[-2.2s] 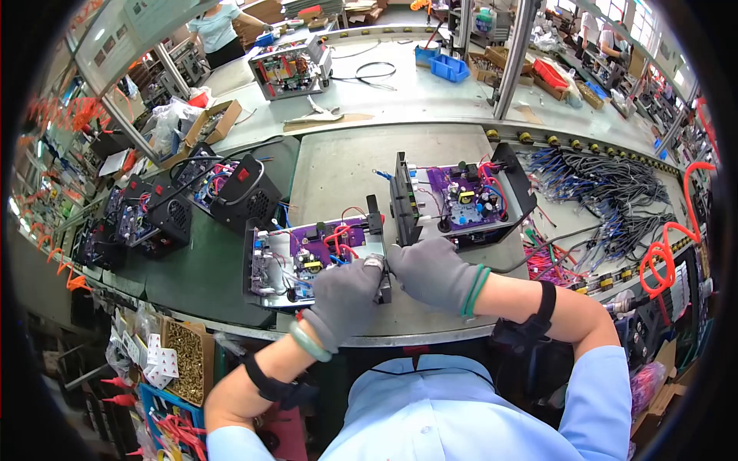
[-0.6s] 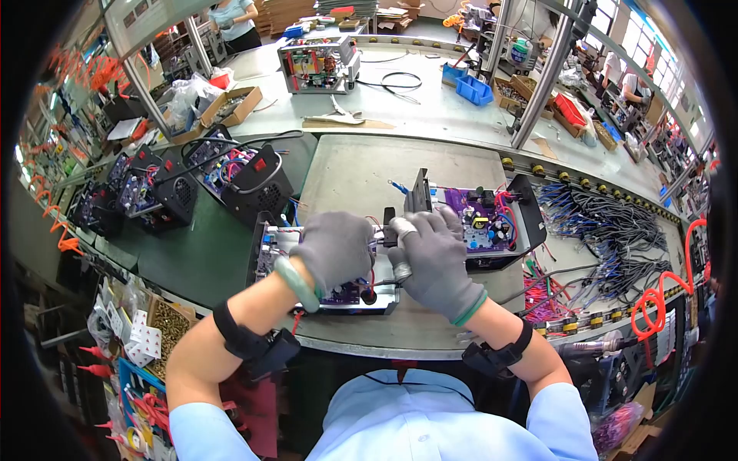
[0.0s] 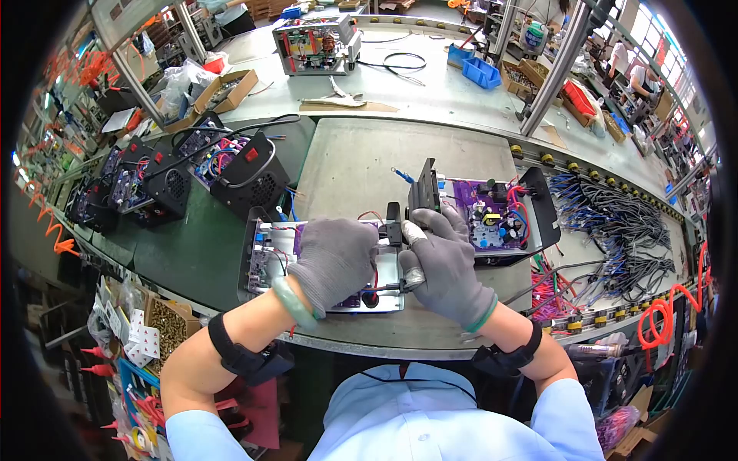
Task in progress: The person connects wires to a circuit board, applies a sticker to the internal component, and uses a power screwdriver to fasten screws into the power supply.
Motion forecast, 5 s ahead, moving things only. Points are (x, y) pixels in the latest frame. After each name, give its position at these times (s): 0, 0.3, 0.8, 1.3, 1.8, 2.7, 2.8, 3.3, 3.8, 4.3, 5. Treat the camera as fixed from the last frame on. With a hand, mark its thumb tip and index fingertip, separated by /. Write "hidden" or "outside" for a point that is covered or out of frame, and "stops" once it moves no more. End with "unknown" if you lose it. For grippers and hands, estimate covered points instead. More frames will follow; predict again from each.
black power cord with blue and red leads: (517, 294) (517, 292) (515, 291) (515, 291) (513, 290) (532, 300) (536, 299) (526, 295) (520, 294) (510, 297) (497, 300)
left hand: (369, 255)/(357, 252) (364, 253)/(353, 253) (366, 253)/(357, 255) (373, 252)/(364, 249) (370, 247)/(360, 249) (380, 255)/(372, 257) (385, 256)/(379, 247) (371, 250)/(366, 245) (363, 246)/(364, 241) (371, 253)/(375, 237) (548, 259)/(544, 246)
right hand: (405, 255)/(407, 228) (409, 253)/(408, 225) (410, 254)/(410, 224) (410, 255)/(413, 223) (411, 253)/(413, 223) (399, 260)/(399, 236) (403, 250)/(403, 234) (410, 240)/(407, 219) (415, 249)/(414, 230) (427, 251)/(420, 225) (584, 307)/(589, 294)

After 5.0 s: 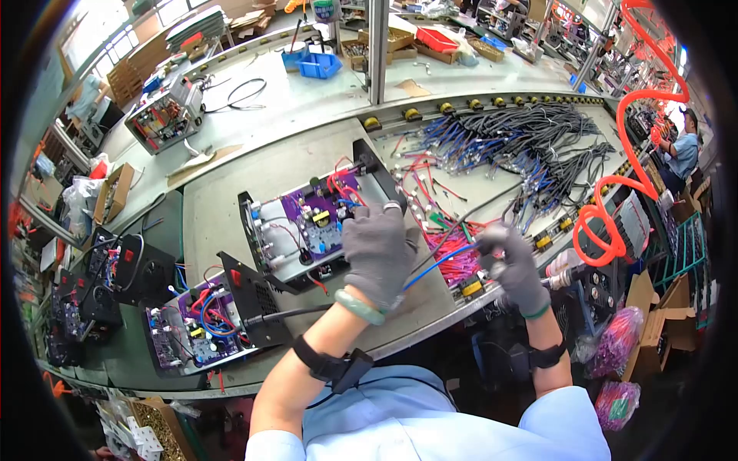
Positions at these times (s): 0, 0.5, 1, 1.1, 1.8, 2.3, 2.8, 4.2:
open power supply with purple circuit board: (321, 225) (321, 225) (325, 230) (324, 229) (325, 224) (327, 223) (303, 249) (326, 225)
black power cord with blue and red leads: (482, 244) (405, 211) (411, 218) (414, 215) (409, 213) (408, 226) (411, 214) (479, 198)
left hand: (406, 229)/(393, 219) (395, 265)/(396, 246) (382, 231)/(381, 220) (387, 230)/(385, 218) (377, 231)/(379, 222) (388, 231)/(386, 227) (393, 193)/(382, 185) (362, 197)/(355, 198)
right hand: (483, 259)/(479, 244) (411, 214)/(403, 199) (419, 216)/(414, 206) (424, 210)/(418, 198) (421, 217)/(419, 212) (412, 211)/(412, 204) (411, 167)/(401, 140) (388, 196)/(396, 178)

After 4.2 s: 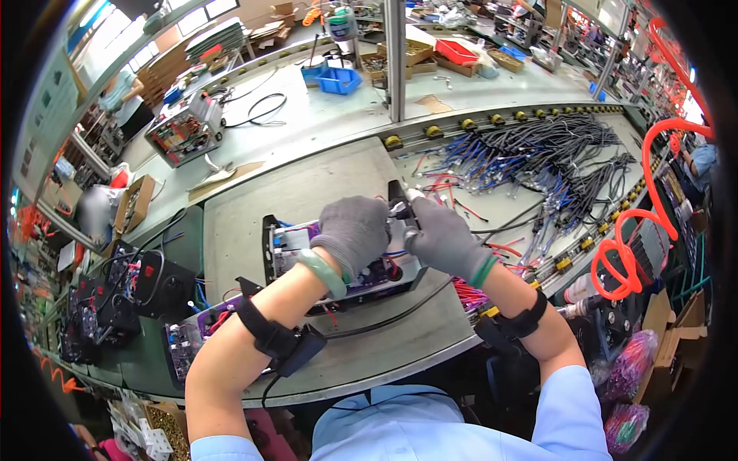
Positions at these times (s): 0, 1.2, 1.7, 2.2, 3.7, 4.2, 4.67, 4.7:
open power supply with purple circuit board: (214, 334) (214, 334) (214, 334) (214, 334) (239, 336) (261, 339) (254, 341) (254, 341)
open power supply with purple circuit board: (344, 256) (349, 249) (346, 258) (346, 250) (360, 255) (413, 216) (421, 211) (421, 211)
black power cord with blue and red leads: (498, 228) (504, 219) (509, 231) (499, 222) (471, 256) stops
left hand: (380, 227)/(373, 227) (384, 232)/(375, 232) (388, 225)/(384, 225) (378, 226)/(374, 226) (233, 376)/(221, 360) (236, 387)/(215, 374) (171, 445)/(159, 444) (171, 445)/(160, 444)
right hand: (406, 227)/(415, 207) (414, 225)/(415, 201) (402, 221)/(401, 194) (404, 226)/(409, 205) (424, 217)/(420, 187) (470, 185)/(463, 166) stops

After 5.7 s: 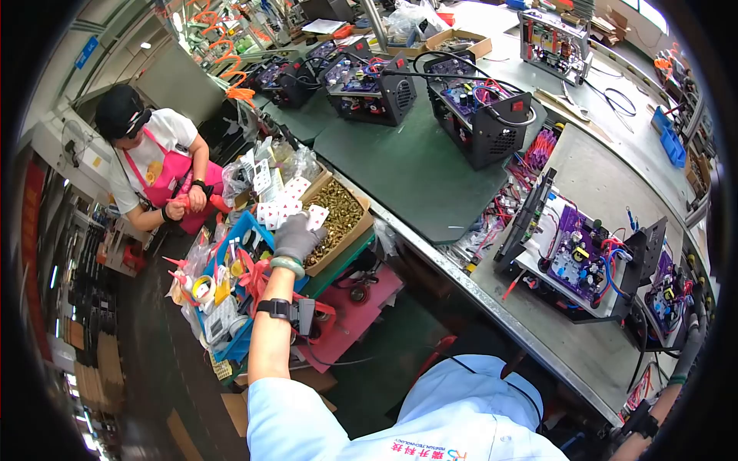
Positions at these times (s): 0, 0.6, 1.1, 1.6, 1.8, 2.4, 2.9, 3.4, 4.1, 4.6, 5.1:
white sheet of red triangle stickers: (288, 211) (291, 214) (280, 211) (297, 196) (390, 192) (617, 349) (588, 332) (589, 345) (580, 343) (574, 340) (568, 331)
left hand: (318, 227)/(305, 220) (328, 213)/(320, 216) (325, 221)/(310, 221) (290, 199)/(289, 205) (372, 201)/(371, 201) (603, 351)/(607, 310) (587, 334)/(591, 326) (588, 336)/(591, 329) (584, 324)/(585, 327) (577, 315)/(575, 324) (569, 331)/(576, 313)
right hand: (696, 316)/(699, 304) (696, 316)/(699, 304) (694, 305)/(700, 290) (687, 320)/(700, 300) (651, 352)/(672, 312) (618, 345)/(625, 317) (588, 347)/(618, 311) (593, 338)/(604, 328) (585, 333)/(595, 329) (582, 330)/(590, 324) (620, 228)/(622, 226)

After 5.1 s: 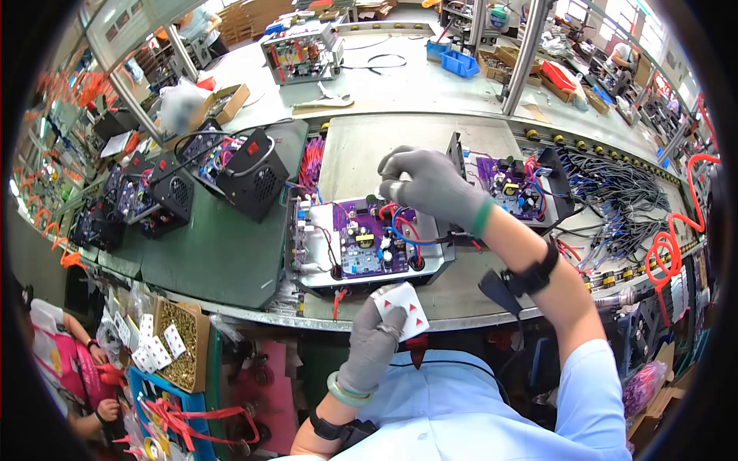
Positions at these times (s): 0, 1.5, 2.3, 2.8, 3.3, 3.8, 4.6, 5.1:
white sheet of red triangle stickers: (401, 311) (403, 344) (391, 346) (385, 348) (386, 350) (408, 338) (468, 322) (468, 309)
left hand: (402, 310)/(401, 288) (398, 345)/(401, 335) (381, 344)/(391, 352) (374, 339)/(382, 349) (373, 345)/(376, 339) (403, 340)/(399, 320) (472, 323)/(476, 321) (471, 305)/(478, 308)
right hand: (386, 190)/(390, 185) (405, 335)/(410, 327) (396, 346)/(400, 341) (392, 348)/(393, 345) (398, 283)/(408, 280) (423, 349)/(424, 325) (478, 327)/(488, 321) (478, 319)/(485, 308)

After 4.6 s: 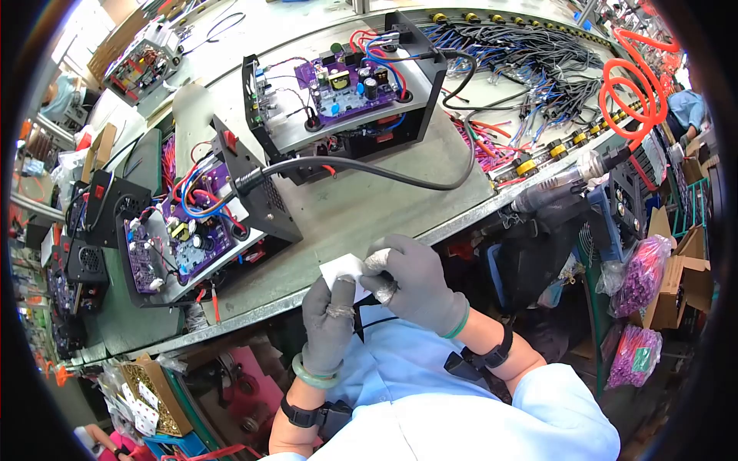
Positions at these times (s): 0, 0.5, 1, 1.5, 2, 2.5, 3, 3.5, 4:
white sheet of red triangle stickers: (346, 278) (344, 258) (334, 248) (327, 245) (272, 280) (265, 302) (275, 289) (282, 285) (287, 291)
left hand: (348, 279)/(361, 271) (343, 252)/(360, 250) (344, 252)/(350, 247) (331, 252)/(331, 243) (272, 299)/(273, 291) (279, 312)/(280, 297) (290, 305)/(284, 293) (294, 302)/(294, 295) (280, 299)/(294, 318)
right hand: (367, 278)/(374, 268) (367, 265)/(365, 250) (394, 146)/(398, 138) (395, 195)/(392, 181) (303, 286)/(289, 271) (280, 308)/(265, 293) (290, 296)/(276, 284) (295, 293)/(288, 282) (299, 298)/(297, 293)

